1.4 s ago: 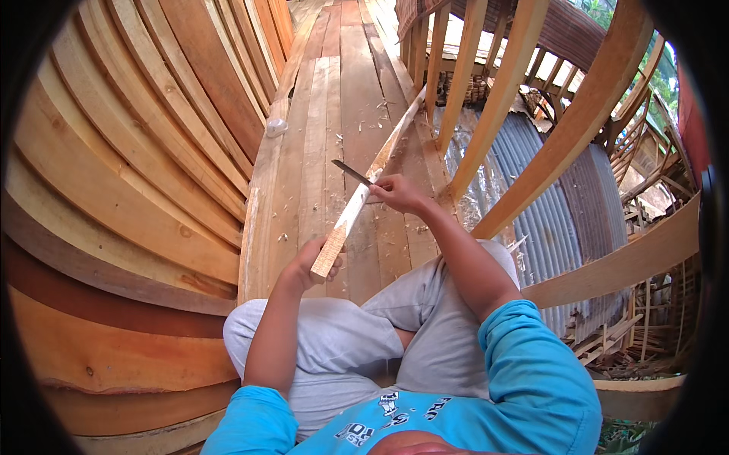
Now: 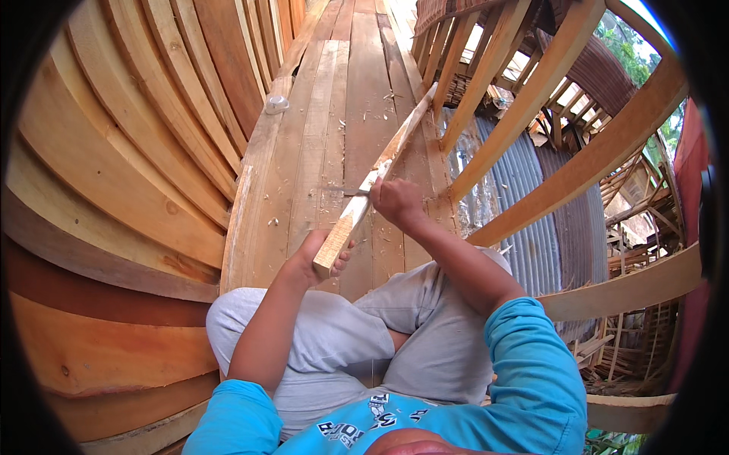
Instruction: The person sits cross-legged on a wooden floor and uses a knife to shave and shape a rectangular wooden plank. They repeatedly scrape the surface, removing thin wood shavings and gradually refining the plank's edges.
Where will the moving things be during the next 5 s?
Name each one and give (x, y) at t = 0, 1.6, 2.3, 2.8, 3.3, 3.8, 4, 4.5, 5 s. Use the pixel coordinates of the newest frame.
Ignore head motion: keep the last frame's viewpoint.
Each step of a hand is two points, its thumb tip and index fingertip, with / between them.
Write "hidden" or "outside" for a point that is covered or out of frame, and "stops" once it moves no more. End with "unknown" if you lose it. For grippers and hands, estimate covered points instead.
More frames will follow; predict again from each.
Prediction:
dark-handled knife: (362, 193) (371, 171) (360, 172) (373, 169) (370, 164) (366, 159) (371, 158) (377, 172) (373, 163)
left hand: (337, 230)/(351, 244) (334, 223)/(348, 239) (329, 223)/(344, 235) (334, 226)/(352, 239) (333, 230)/(349, 243) (329, 230)/(345, 243) (331, 229)/(346, 244) (330, 233)/(342, 248) (323, 224)/(336, 243)
right hand: (377, 181)/(387, 200) (387, 166)/(393, 178) (387, 164)/(393, 184) (392, 161)/(403, 171) (408, 148)/(412, 162) (378, 167)/(388, 176) (377, 165)/(395, 186) stops

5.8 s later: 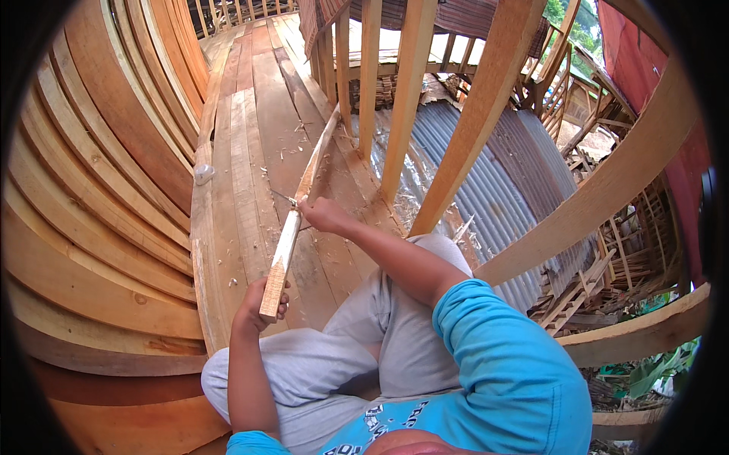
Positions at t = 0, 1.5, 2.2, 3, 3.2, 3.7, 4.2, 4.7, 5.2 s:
dark-handled knife: (295, 202) (297, 206) (300, 204) (301, 199) (306, 204) (351, 162) (362, 159) (386, 145) (376, 146)
right hand: (302, 202)/(317, 220) (301, 202)/(317, 219) (302, 205)/(322, 218) (306, 197)/(325, 218) (309, 194)/(331, 209) (348, 168)/(368, 180) (368, 154)/(371, 172) (387, 156)/(398, 159) (379, 157)/(385, 156)

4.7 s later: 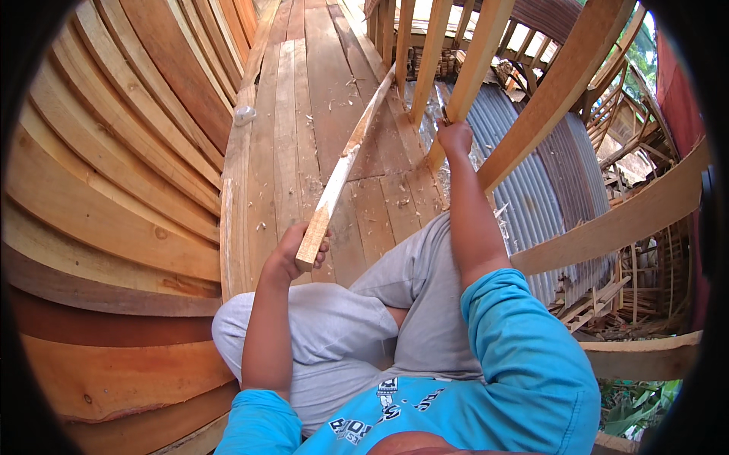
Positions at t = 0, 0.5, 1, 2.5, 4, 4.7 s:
long wooden plank: (344, 166) (343, 167) (342, 166) (342, 167) (337, 161) (320, 171)
dark-handled knife: (443, 111) (431, 111) (391, 177) (350, 236) (405, 125) (321, 170)
left hand: (313, 223)/(327, 235) (313, 223)/(328, 235) (313, 221)/(327, 235) (310, 223)/(323, 235) (302, 219)/(323, 228) (288, 215)/(309, 228)
right hand: (438, 124)/(448, 129) (429, 124)/(435, 124) (409, 179)/(415, 182) (397, 198)/(399, 195) (420, 150)/(430, 155) (344, 185)/(349, 180)

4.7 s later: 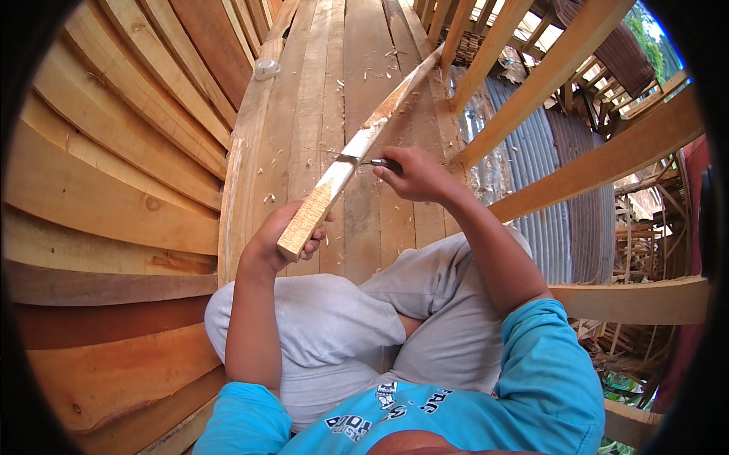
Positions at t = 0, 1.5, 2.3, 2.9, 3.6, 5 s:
long wooden plank: (354, 152) (359, 159) (382, 152) (387, 147) (374, 151) (380, 152)
dark-handled knife: (367, 162) (355, 171) (388, 139) (395, 146) (383, 141) (380, 128)
left hand: (308, 198)/(330, 217) (312, 206)/(322, 222) (339, 202)/(348, 215) (347, 194)/(351, 211) (331, 200)/(345, 217) (339, 201)/(354, 221)
right hand: (378, 173)/(384, 167) (383, 162)/(393, 178) (413, 131)/(420, 144) (403, 153)/(409, 171) (401, 142)/(403, 148) (389, 126)/(409, 148)

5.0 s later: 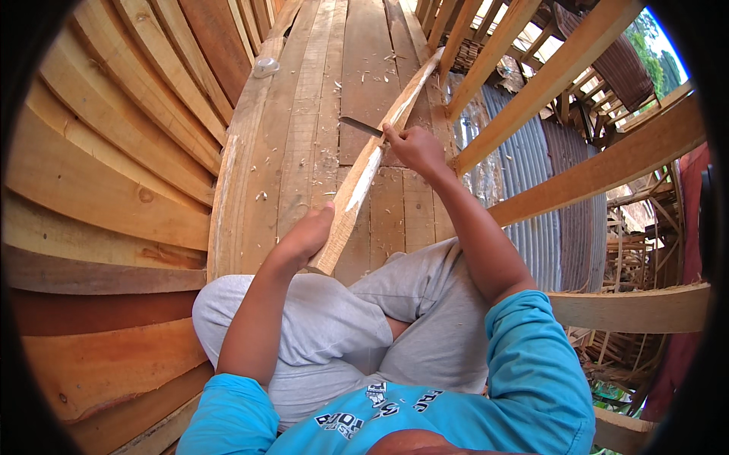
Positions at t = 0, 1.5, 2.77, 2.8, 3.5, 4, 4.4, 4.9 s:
long wooden plank: (372, 155) (363, 154) (354, 160) (354, 161) (353, 158) (359, 152) (361, 153) (372, 148)
dark-handled knife: (374, 131) (383, 142) (384, 204) (384, 204) (384, 204) (384, 204) (382, 204) (434, 147)
left hand: (330, 202)/(344, 222) (317, 197)/(330, 216) (316, 193)/(328, 210) (316, 193)/(328, 209) (315, 193)/(325, 206) (318, 191)/(327, 206) (318, 195)/(331, 211) (327, 199)/(338, 221)
right hand: (383, 129)/(402, 152) (384, 147)/(406, 166) (332, 232)/(332, 229) (328, 230)/(327, 226) (307, 227)/(301, 218) (453, 131)/(453, 133) (392, 206)/(395, 191) (438, 167)/(441, 164)

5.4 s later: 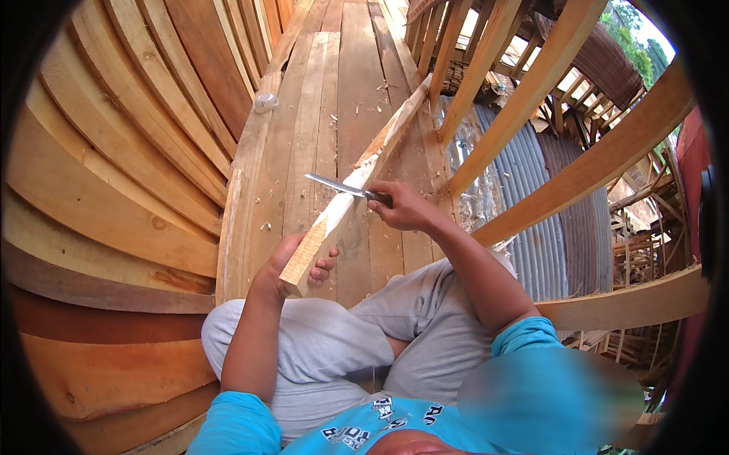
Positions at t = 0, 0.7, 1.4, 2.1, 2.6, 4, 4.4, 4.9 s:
dark-handled knife: (354, 191) (348, 204) (316, 250) (326, 221) (327, 222) (353, 174) (370, 165) (369, 165)
left hand: (316, 232)/(330, 252) (316, 226)/(344, 241) (312, 226)/(337, 240) (312, 223)/(341, 231) (317, 234)/(347, 243) (310, 237)/(341, 245) stops
right hand: (371, 204)/(376, 201) (365, 213)/(374, 211) (342, 230)/(359, 251) (357, 200)/(367, 216) (357, 204)/(369, 222) (379, 173)/(387, 195) (391, 160)/(397, 179) (390, 158)/(397, 179)

